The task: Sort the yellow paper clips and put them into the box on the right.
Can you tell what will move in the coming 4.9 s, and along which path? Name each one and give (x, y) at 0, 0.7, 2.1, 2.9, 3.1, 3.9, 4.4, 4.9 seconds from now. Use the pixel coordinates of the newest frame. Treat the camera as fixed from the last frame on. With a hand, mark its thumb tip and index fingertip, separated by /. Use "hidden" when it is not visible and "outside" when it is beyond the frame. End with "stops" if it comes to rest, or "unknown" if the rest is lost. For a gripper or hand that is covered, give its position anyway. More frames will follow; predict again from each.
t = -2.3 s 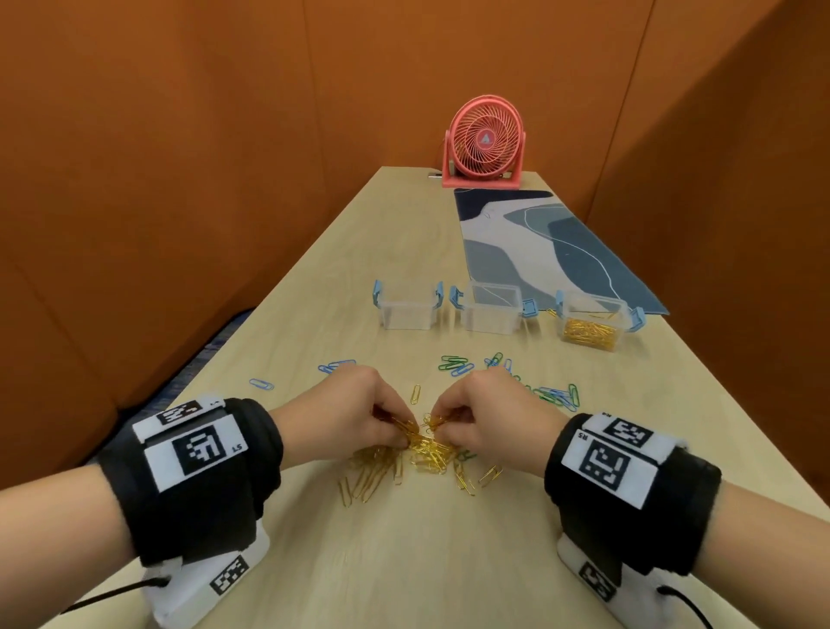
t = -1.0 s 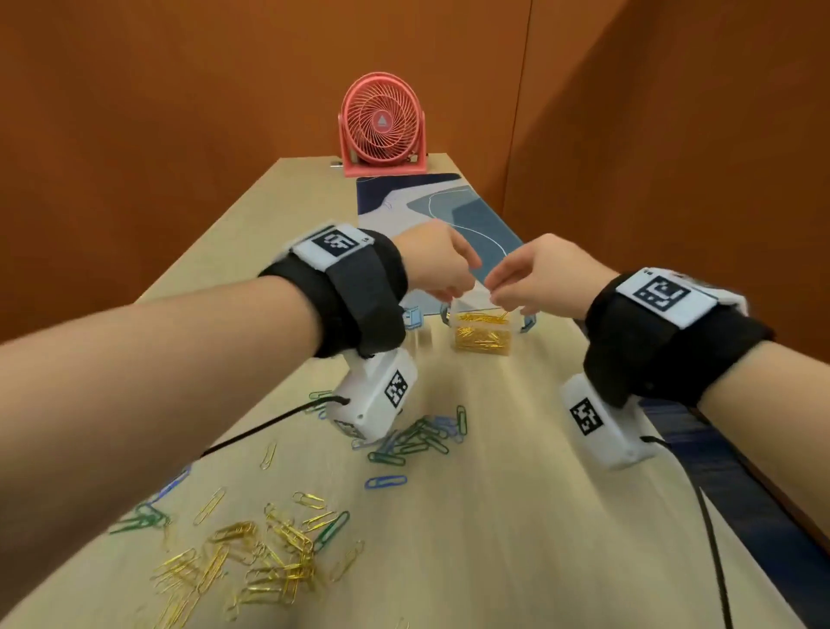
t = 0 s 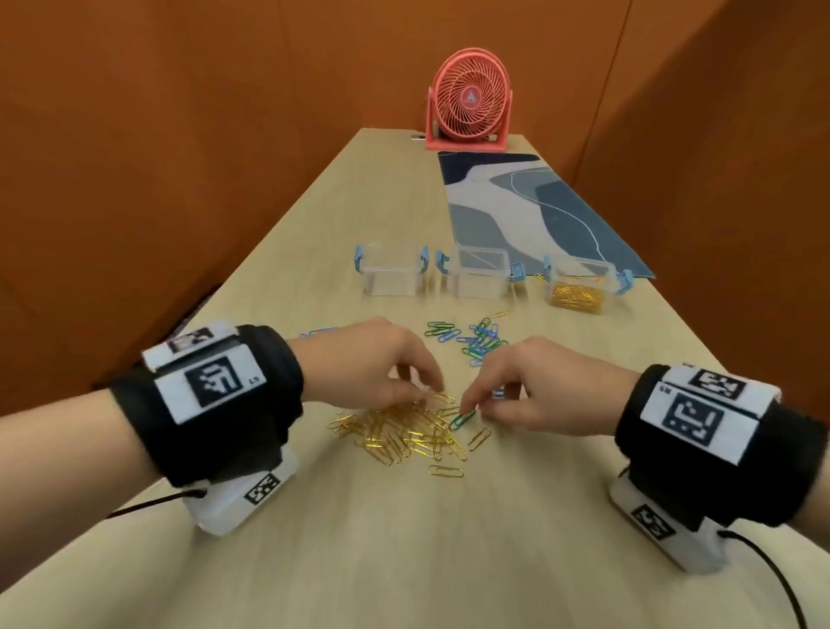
bunch of yellow paper clips: (405, 432) (405, 432) (405, 432) (405, 432) (409, 424) (425, 415) (478, 334) (593, 251)
left hand: (427, 394)/(445, 391) (404, 362)/(428, 379) (315, 355)/(310, 363) (377, 504)/(381, 387) (412, 478)/(423, 386) (418, 418)/(428, 406) (470, 341)/(482, 335) (593, 253)/(591, 247)
right hand: (479, 400)/(452, 410) (481, 393)/(477, 394) (527, 322)/(539, 324) (455, 513)/(425, 402) (414, 474)/(420, 407) (443, 406)/(427, 400) (524, 314)/(519, 312) (586, 258)/(588, 258)

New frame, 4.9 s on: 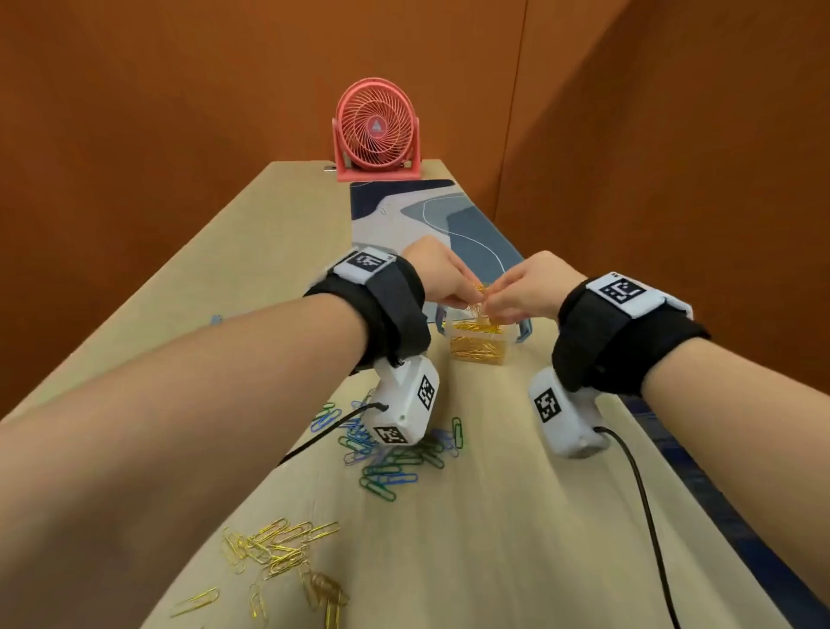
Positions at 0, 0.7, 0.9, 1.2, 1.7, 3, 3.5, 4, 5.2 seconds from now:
bunch of yellow paper clips: (480, 301) (460, 372) hidden hidden hidden hidden hidden hidden hidden
bunch of yellow paper clips: (279, 547) (279, 547) (279, 547) (279, 547) (273, 563) (480, 317) (463, 361) hidden hidden
small bunch of yellow paper clips: hidden hidden hidden hidden hidden (292, 538) (292, 538) (292, 538) (284, 587)
left hand: (483, 301)/(482, 293) outside/(156, 606) outside outside/(258, 496) (285, 594)/(285, 546) (468, 299)/(469, 299) outside/(208, 588) (257, 601)/(272, 512) (270, 595)/(273, 582)
right hand: (477, 307)/(482, 304) outside/(380, 582) outside/(318, 611) outside/(281, 509) (273, 567)/(274, 545) (474, 304)/(482, 302) (405, 564)/(391, 525) (296, 606)/(292, 501) (279, 598)/(285, 577)

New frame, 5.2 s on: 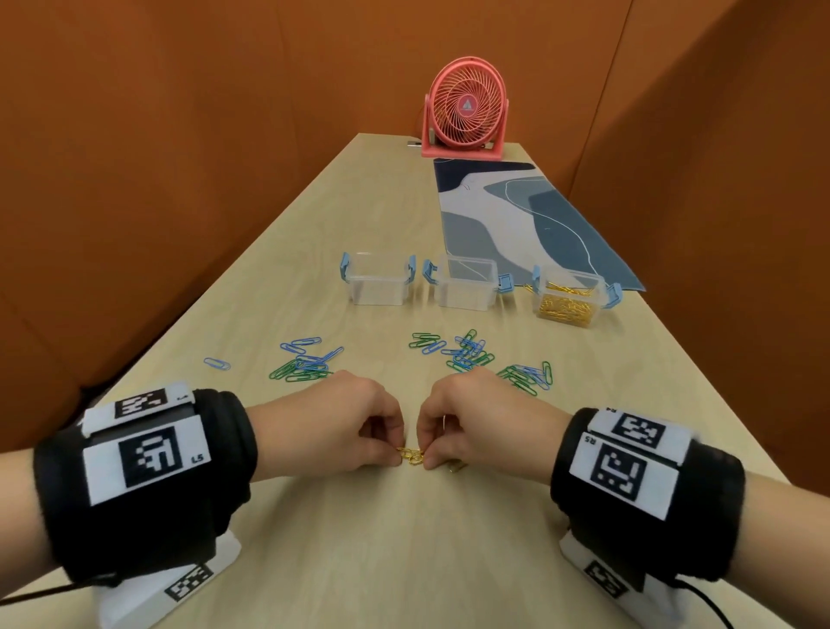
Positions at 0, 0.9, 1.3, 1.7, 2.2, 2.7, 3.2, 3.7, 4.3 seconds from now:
small bunch of yellow paper clips: (411, 455) (349, 380) (361, 388) hidden hidden hidden hidden (564, 252) (573, 299)
left hand: (407, 454)/(405, 449) (362, 373)/(370, 381) (400, 346)/(369, 380) (414, 421)/(396, 431) (422, 438)/(404, 448) (432, 431)/(427, 419) (464, 434)/(445, 451) (572, 258)/(585, 249) (590, 252)/(582, 263)
right hand: (415, 457)/(416, 446) (458, 393)/(437, 400) (471, 364)/(491, 390) (456, 427)/(457, 437) (453, 454)/(460, 459) (494, 391)/(497, 395) (510, 386)/(530, 393) (608, 261)/(588, 263) (598, 258)/(583, 258)

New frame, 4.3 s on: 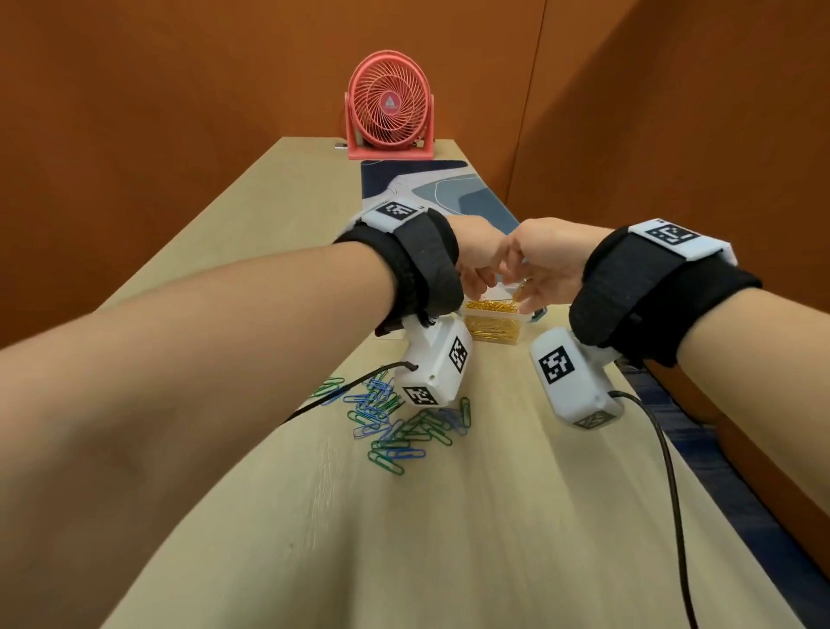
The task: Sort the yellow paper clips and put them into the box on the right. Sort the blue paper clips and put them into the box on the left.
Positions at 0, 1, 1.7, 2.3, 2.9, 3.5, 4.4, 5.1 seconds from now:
bunch of blue paper clips: (383, 415) (383, 415) (383, 415) (383, 415) (425, 437) (448, 458) (440, 419) (433, 396)
left hand: (505, 265)/(500, 277) (396, 453)/(401, 427) (397, 417)/(399, 416) (378, 389)/(397, 394) (398, 442)/(401, 437) (386, 373)/(351, 399) (334, 345)/(364, 348) (353, 388)/(346, 394)
right hand: (512, 272)/(501, 270) (420, 426)/(411, 421) (436, 396)/(408, 397) (455, 365)/(423, 391) (431, 428)/(441, 428) (430, 429)/(429, 427) (448, 401)/(449, 412) (415, 386)/(433, 382)

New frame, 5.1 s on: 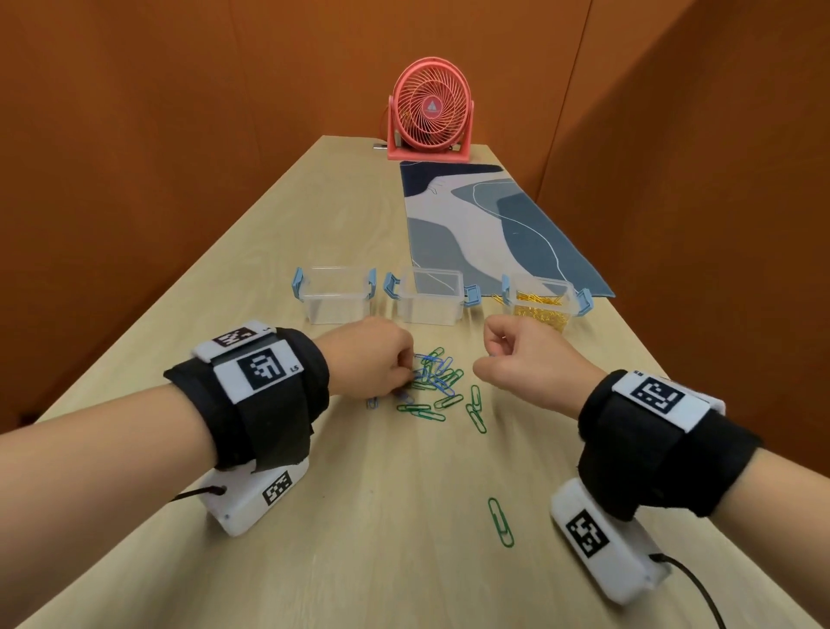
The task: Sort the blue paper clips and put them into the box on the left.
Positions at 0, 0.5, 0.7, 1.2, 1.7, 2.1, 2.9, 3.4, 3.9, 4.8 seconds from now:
bunch of blue paper clips: (502, 370) (499, 356) (498, 351) (489, 347) (481, 343) (470, 365) (478, 358) (483, 354) (489, 350) (473, 342)
left hand: (415, 365)/(407, 371) (377, 324)/(377, 323) (389, 327)/(397, 327) (428, 357)/(425, 351) (423, 325)/(411, 324) (494, 324)/(480, 322) (401, 372)/(386, 366) (381, 350)/(385, 360) (393, 367)/(390, 361) (410, 354)/(419, 344)
right hand: (478, 364)/(499, 359) (495, 347)/(468, 328) (465, 342)/(451, 344) (440, 361)/(435, 355) (459, 328)/(466, 330) (460, 317)/(439, 325) (437, 371)/(442, 378) (439, 372)/(440, 373) (451, 371)/(460, 381) (435, 367)/(446, 377)

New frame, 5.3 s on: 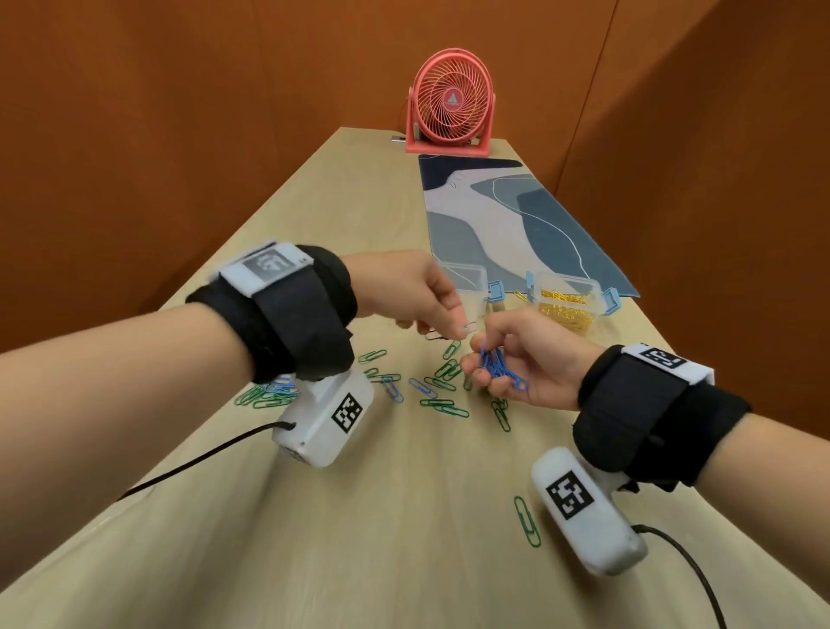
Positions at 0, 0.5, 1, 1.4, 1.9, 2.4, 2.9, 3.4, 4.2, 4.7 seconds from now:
bunch of blue paper clips: (499, 367) (490, 370) (475, 355) (464, 344) (450, 331) (484, 377) (426, 365) (396, 354) (351, 337) (382, 325)
a few blue paper clips: hidden hidden hidden hidden hidden hidden (267, 366) (273, 363) (278, 370) (290, 320)
left hand: (464, 334)/(459, 332) (426, 368)/(431, 358) (393, 399)/(395, 389) (390, 394)/(380, 391) (393, 371)/(394, 367) (433, 388)/(409, 382) (361, 324)/(353, 329) (283, 358)/(282, 354) (284, 375)/(279, 370) (300, 311)/(315, 319)
right hand: (486, 348)/(482, 342) (446, 339)/(449, 360) (418, 374)/(420, 371) (420, 366)/(419, 369) (419, 339)/(426, 361) (466, 345)/(451, 369) (402, 338)/(404, 351) (318, 361)/(316, 365) (335, 331)/(342, 330) (358, 306)/(376, 304)

